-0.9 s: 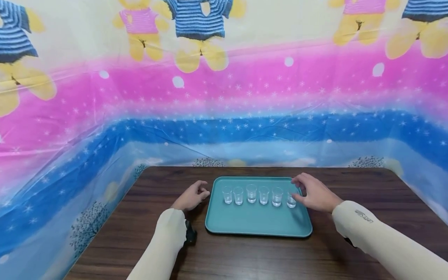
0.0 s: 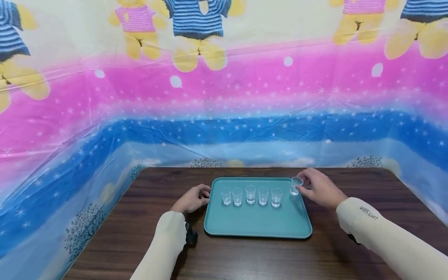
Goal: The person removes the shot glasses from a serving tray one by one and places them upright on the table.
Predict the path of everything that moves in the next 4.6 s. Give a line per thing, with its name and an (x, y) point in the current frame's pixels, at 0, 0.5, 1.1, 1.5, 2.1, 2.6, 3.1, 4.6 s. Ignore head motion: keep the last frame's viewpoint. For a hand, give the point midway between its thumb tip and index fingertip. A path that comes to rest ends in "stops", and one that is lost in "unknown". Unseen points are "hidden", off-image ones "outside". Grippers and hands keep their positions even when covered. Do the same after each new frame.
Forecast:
clear shot glass: (295, 186) (305, 177) stops
clear shot glass: (276, 198) (276, 198) (276, 198) (276, 198) (276, 198) (275, 199) (294, 184) (305, 185)
right hand: (289, 181) (298, 172) (296, 173) (290, 174) (272, 188) (268, 192) (286, 179) (290, 180)

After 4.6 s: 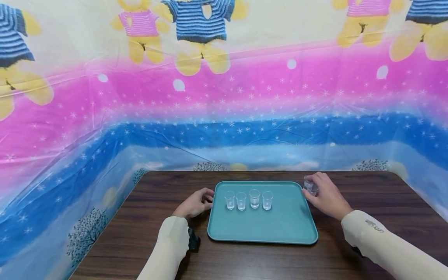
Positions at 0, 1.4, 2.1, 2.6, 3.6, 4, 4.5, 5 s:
clear shot glass: (267, 201) (270, 201) (310, 199) (316, 201) (318, 198) stops
clear shot glass: (255, 200) (255, 200) (255, 200) (255, 200) (255, 200) (255, 200) (259, 200) (286, 195)
right hand: (295, 183) (263, 192) (301, 190) (307, 193) (272, 192) (253, 191) (251, 191) (278, 188)

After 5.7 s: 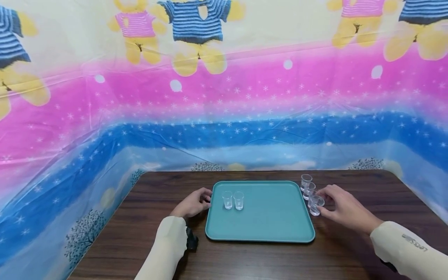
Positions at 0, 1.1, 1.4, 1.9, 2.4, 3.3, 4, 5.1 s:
clear shot glass: (239, 201) (239, 201) (239, 201) (239, 201) (240, 201) (273, 200) (315, 213) (317, 219)
right hand: (308, 199) (275, 190) (255, 189) (237, 191) (233, 194) (264, 193) (304, 206) (296, 201)

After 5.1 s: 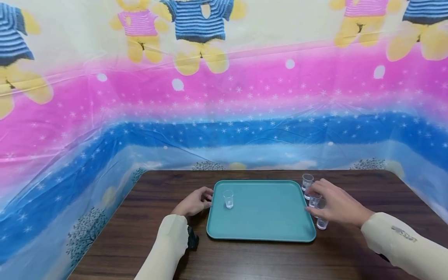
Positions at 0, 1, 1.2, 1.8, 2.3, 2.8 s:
clear shot glass: (229, 200) (229, 200) (229, 200) (233, 198) (257, 201) (282, 205)
right hand: (297, 200) (236, 193) (228, 192) (225, 192) (248, 194) (270, 199)

